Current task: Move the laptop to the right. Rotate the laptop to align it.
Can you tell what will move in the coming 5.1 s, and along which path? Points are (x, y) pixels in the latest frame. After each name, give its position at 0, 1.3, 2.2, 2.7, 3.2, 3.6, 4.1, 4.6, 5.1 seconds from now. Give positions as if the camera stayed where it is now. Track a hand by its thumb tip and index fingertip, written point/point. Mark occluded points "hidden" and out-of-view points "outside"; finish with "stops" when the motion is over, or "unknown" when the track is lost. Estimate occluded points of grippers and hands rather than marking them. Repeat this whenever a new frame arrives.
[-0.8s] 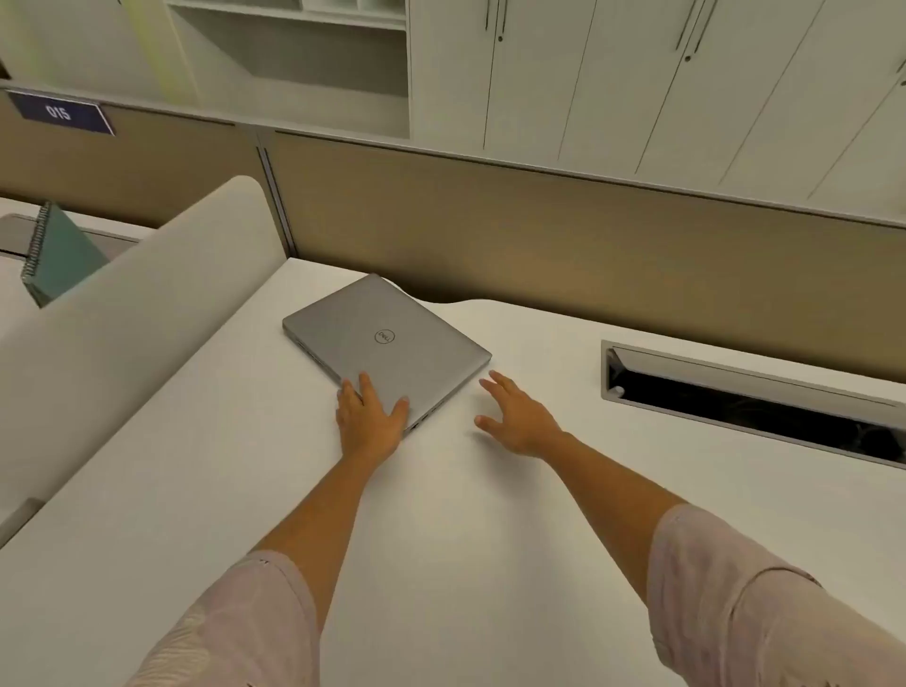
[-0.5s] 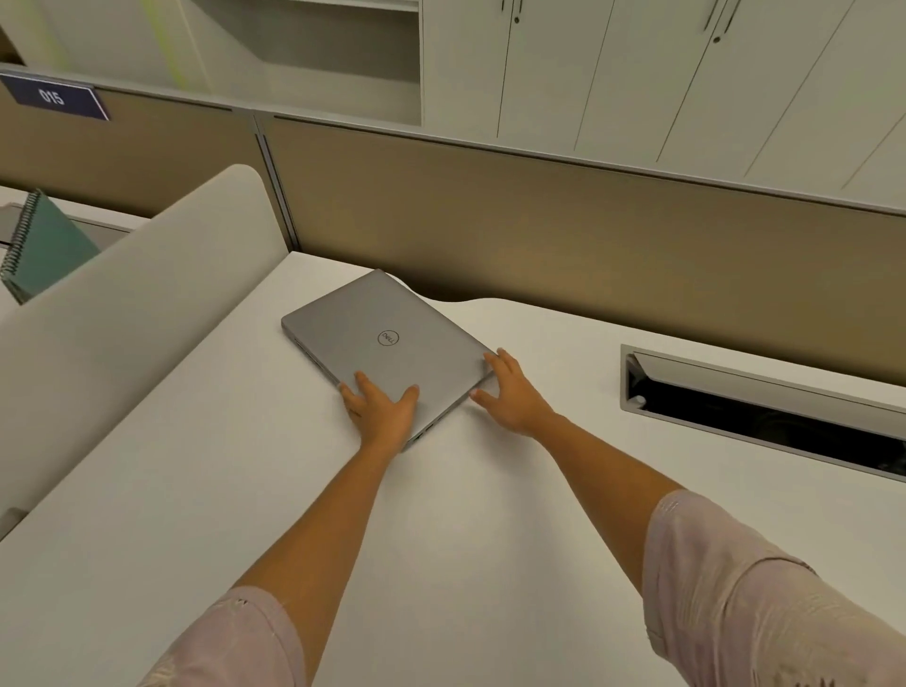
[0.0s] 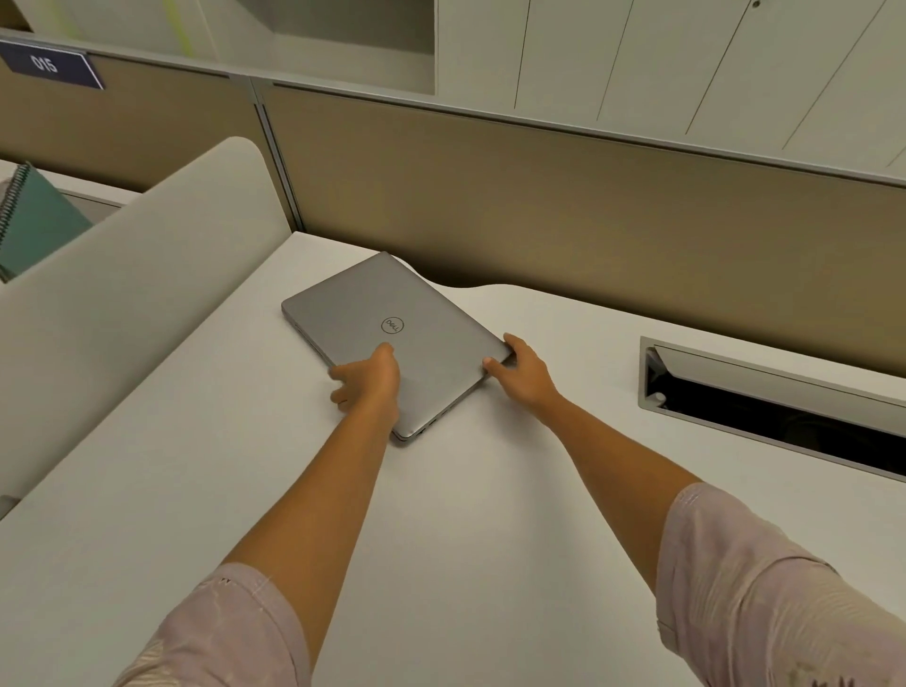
silver Dell laptop: (394, 336) (469, 451) (633, 675) outside outside outside (640, 674) (628, 656) (676, 673)
left hand: (387, 348)/(346, 372) (403, 451)/(390, 472) (522, 620)/(488, 625) (544, 654)/outside (547, 659)/outside outside outside outside outside
right hand: (486, 357)/(506, 338) (551, 485)/(593, 521) outside outside outside (760, 631)/(780, 636) (613, 534)/(620, 476) (566, 487)/(586, 444) (654, 500)/(681, 476)

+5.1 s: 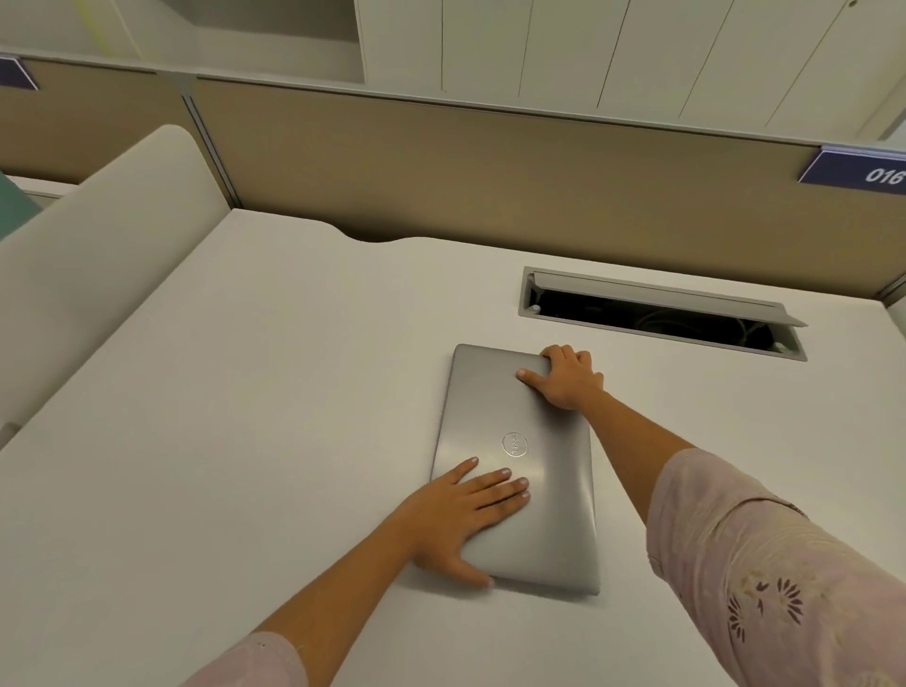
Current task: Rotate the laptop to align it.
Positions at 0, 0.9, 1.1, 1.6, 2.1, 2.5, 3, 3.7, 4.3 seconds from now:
silver Dell laptop: (515, 455) (540, 457) (538, 454) (539, 460) (536, 461) (535, 457) (535, 456) (533, 439) (534, 428)
left hand: (497, 574)/(526, 487) (488, 485)/(474, 431) (552, 579)/(518, 484) (528, 569)/(521, 495) (474, 543)/(496, 480) (457, 519)/(479, 470) (469, 518)/(472, 478) (464, 482)/(463, 456) (468, 469)/(467, 445)
right hand: (519, 369)/(544, 356) (609, 429)/(639, 408) (609, 448)/(643, 412) (604, 476)/(643, 430) (603, 511)/(653, 481) (596, 524)/(637, 501) (577, 536)/(580, 492) (574, 522)/(573, 480) (576, 504)/(575, 463)

